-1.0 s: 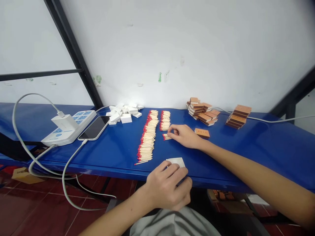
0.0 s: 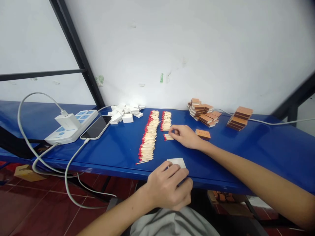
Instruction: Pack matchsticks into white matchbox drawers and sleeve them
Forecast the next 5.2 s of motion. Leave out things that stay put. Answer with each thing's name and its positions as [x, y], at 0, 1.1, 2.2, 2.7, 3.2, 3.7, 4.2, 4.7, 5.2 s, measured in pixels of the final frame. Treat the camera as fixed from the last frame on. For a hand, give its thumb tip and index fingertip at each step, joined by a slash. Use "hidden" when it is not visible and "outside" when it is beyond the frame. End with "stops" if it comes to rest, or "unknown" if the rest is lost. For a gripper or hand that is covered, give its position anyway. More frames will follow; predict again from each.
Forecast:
small bunch of red-tipped matchsticks: [168, 137] [169, 139] [171, 142] stops
left hand: [187, 186]/[188, 184] [183, 189]/[189, 188] [180, 193]/[188, 193] stops
right hand: [170, 134]/[170, 136] [171, 140]/[171, 140] [171, 145]/[173, 143] [173, 144]/[170, 138] [171, 143]/[173, 146] [171, 144]/[169, 145] [171, 144]/[170, 145] [172, 144]/[171, 144] [171, 144]/[168, 145]

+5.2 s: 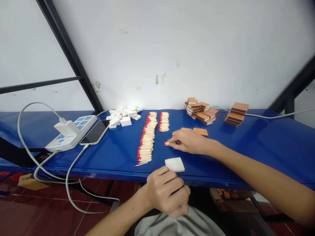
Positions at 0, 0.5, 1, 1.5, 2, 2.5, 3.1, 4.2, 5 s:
white matchbox drawer: [175, 165] [175, 165] [176, 166] [176, 162] [175, 159] stops
small bunch of red-tipped matchsticks: [169, 144] [170, 144] [171, 144] [171, 144] [171, 143] [172, 143] [172, 142] [175, 147] [175, 161]
left hand: [179, 192]/[186, 192] [179, 192]/[186, 192] [181, 188]/[185, 188] [185, 182]/[186, 181] [187, 180]/[188, 173] [185, 178]/[186, 173] [184, 178]/[186, 173] [183, 180]/[187, 178] [173, 167]/[177, 154]
right hand: [169, 144]/[167, 146] [169, 146]/[169, 146] [172, 146]/[173, 146] [172, 146]/[173, 145] [171, 143]/[173, 144] [172, 145]/[174, 144] [172, 144]/[174, 144] [175, 150]/[178, 152] [175, 166]/[176, 166]

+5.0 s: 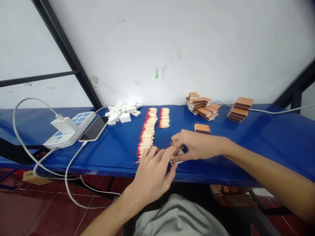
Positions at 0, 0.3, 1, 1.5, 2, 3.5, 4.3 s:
white matchbox drawer: [176, 156] [176, 158] [183, 164] [184, 165] [182, 161] [175, 153] [176, 152]
small bunch of red-tipped matchsticks: [176, 158] [178, 160] [184, 168] [185, 169] [183, 165] [176, 156] [178, 155]
left hand: [174, 164]/[178, 150] [174, 163]/[174, 158] [178, 171]/[179, 167] [179, 173]/[178, 169] [177, 169]/[177, 165] [170, 159]/[173, 156] [171, 160]/[174, 155]
right hand: [175, 162]/[177, 163] [179, 160]/[179, 160] [174, 148]/[175, 141] [173, 149]/[177, 148] [178, 146]/[181, 147] [177, 152]/[177, 155] [176, 135]/[177, 138]

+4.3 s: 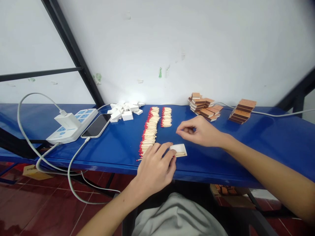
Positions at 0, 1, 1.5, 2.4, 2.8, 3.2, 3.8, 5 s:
right hand: [179, 134]/[179, 137] [169, 128]/[167, 128] [169, 128]/[168, 129] [169, 129]/[168, 129] [170, 130]/[168, 131] [171, 127]/[167, 129] [173, 127]/[169, 130] [170, 127]/[170, 130]

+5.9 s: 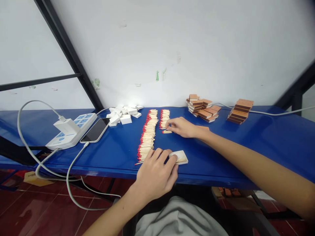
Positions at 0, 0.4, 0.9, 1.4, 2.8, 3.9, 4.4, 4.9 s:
left hand: [176, 166]/[176, 161] [176, 166]/[176, 161] [176, 166]/[175, 161] [176, 165]/[175, 161] [174, 166]/[170, 174] [168, 181]/[165, 186] stops

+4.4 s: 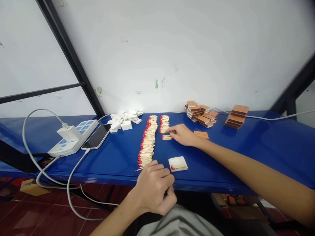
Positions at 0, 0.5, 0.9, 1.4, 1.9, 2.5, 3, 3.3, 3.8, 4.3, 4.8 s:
small bunch of red-tipped matchsticks: [167, 138] [167, 138] [167, 138] [166, 137] [169, 140] [171, 144] [175, 149] [175, 150] [176, 150] [177, 150] [178, 160]
left hand: [168, 188]/[164, 193] [169, 189]/[166, 192] [171, 185]/[167, 192] [167, 192]/[163, 195] [166, 196]/[163, 195] [169, 193]/[165, 196] [166, 197]/[165, 196] [170, 197]/[169, 195] [171, 196]/[169, 194] [172, 195]/[169, 194] [175, 172]/[175, 164]

